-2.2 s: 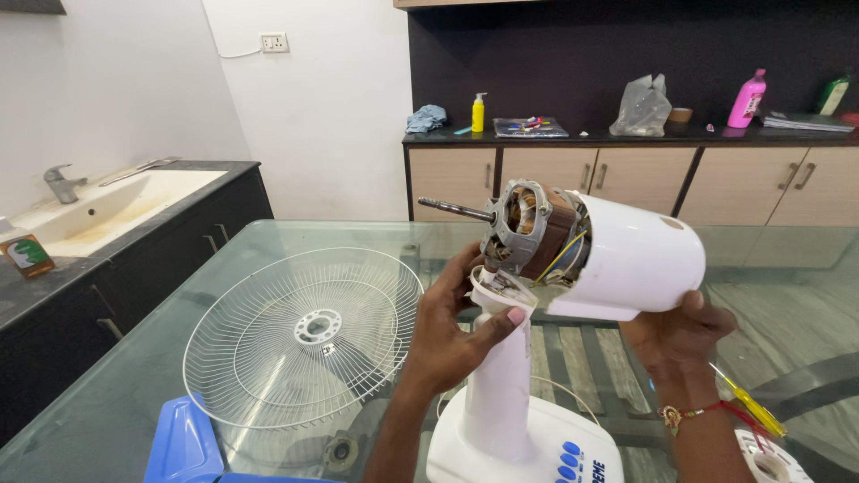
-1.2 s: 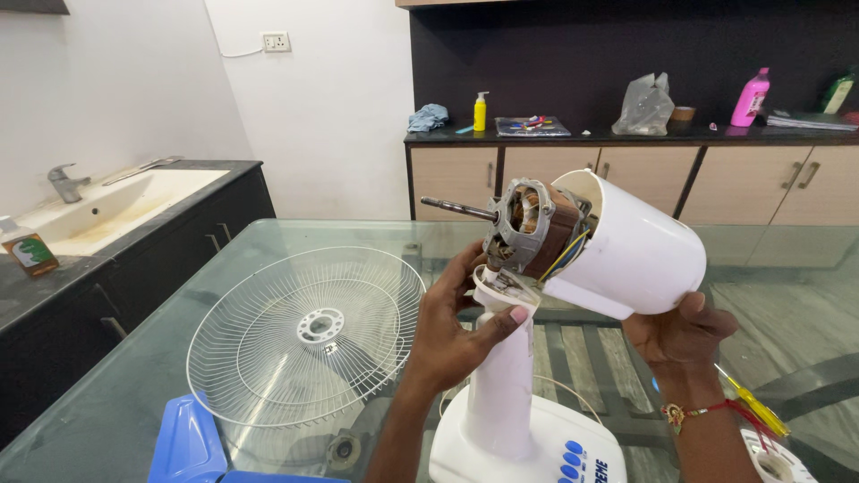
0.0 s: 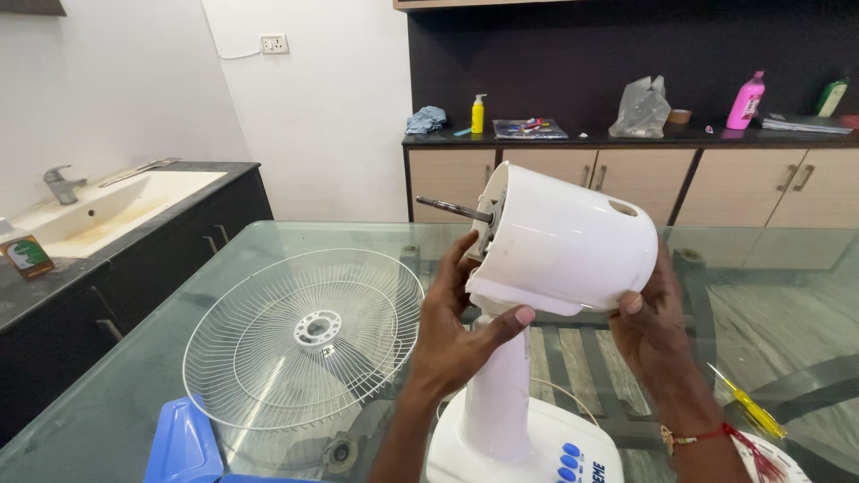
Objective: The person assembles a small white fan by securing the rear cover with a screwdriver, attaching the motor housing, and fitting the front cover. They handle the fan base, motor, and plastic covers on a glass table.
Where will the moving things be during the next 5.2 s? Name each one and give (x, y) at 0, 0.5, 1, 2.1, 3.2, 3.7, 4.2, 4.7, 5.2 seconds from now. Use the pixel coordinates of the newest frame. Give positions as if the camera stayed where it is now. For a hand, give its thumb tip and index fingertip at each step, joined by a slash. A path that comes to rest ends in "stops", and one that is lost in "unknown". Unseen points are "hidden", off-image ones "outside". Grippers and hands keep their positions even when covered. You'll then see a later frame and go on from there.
white plastic motor housing cover: (566, 243) (552, 242) (542, 239) (538, 239) (538, 243) (540, 242) (542, 242) (541, 244) (536, 250)
white fan base with stand and motor: (498, 384) (495, 383) (496, 384) (505, 389) (502, 393) (500, 392) (501, 391) (501, 393) (497, 403)
small white oscillation knob pin: hidden hidden hidden (704, 471) hidden hidden hidden (683, 277) (681, 237)
left hand: (533, 314)/(475, 237) (497, 288)/(496, 267) (481, 283)/(487, 258) (494, 291)/(492, 273) (494, 297)/(488, 273) (494, 295)/(488, 272) (494, 293)/(490, 270) (494, 292)/(491, 271) (484, 293)/(497, 289)
right hand: (628, 296)/(626, 223) (595, 311)/(633, 221) (587, 317)/(632, 215) (675, 331)/(682, 320) outside/(695, 458) (695, 453)/(677, 442) (659, 406)/(650, 397) (691, 294)/(689, 265) (680, 232)/(679, 206)

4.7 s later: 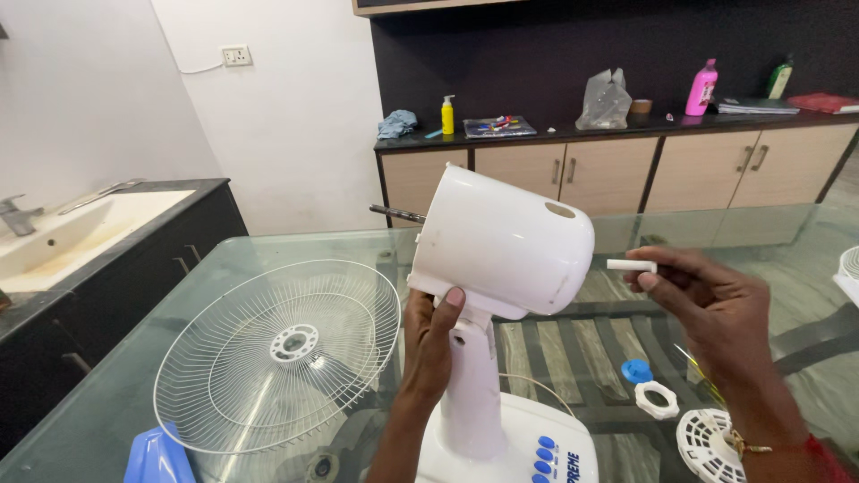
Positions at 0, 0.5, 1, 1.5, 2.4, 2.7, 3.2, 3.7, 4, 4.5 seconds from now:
white plastic motor housing cover: (502, 243) (498, 249) (525, 290) (511, 281) (517, 272) (505, 251) (476, 214) (487, 215) (489, 218) (485, 235)
white fan base with stand and motor: (472, 393) (470, 403) (476, 419) (474, 415) (493, 441) (483, 407) (463, 376) (471, 383) (476, 388) (485, 403)
small white oscillation knob pin: (634, 266) (620, 229) (645, 244) (639, 248) (626, 214) (601, 216) (523, 199) (527, 203) (529, 209) (538, 242)
left hand: (458, 294)/(457, 272) (449, 296)/(465, 290) (450, 340)/(471, 313) (443, 335)/(461, 306) (517, 348)/(475, 299) (490, 310)/(477, 285) (441, 246)/(476, 258) (526, 287)/(464, 220) (540, 284)/(467, 226) (530, 312)/(463, 252)
right hand: (646, 281)/(643, 253) (625, 223)/(623, 198) (659, 235)/(652, 220) (659, 235)/(655, 222) (648, 203)/(640, 188) (618, 198)/(625, 188) (540, 176)/(557, 174) (542, 187)/(559, 199) (541, 198)/(564, 206) (555, 236)/(585, 246)

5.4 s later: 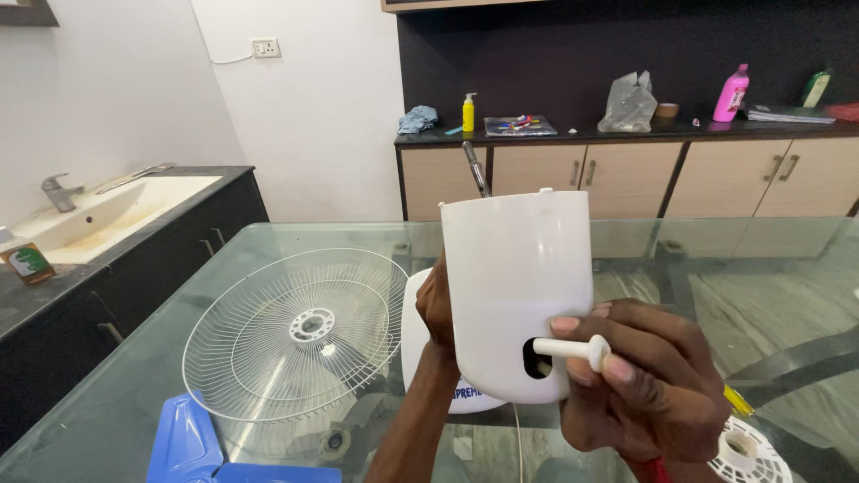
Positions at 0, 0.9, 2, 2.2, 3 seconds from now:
white plastic motor housing cover: (518, 293) (520, 257) (503, 200) (496, 217) (515, 226)
white fan base with stand and motor: (421, 352) (477, 367) (473, 334) (470, 348) (475, 351)
small white oscillation knob pin: (572, 349) (613, 281) (586, 249) (590, 255) (610, 271)
left hand: (498, 264)/(459, 230) (500, 254)/(467, 220) (522, 248)/(480, 206) (521, 255)/(489, 216) (496, 240)/(472, 208)
right hand: (587, 336)/(610, 322) (619, 300)/(665, 297) (533, 260)/(568, 221) (454, 293)/(569, 225) (466, 308)/(585, 243)

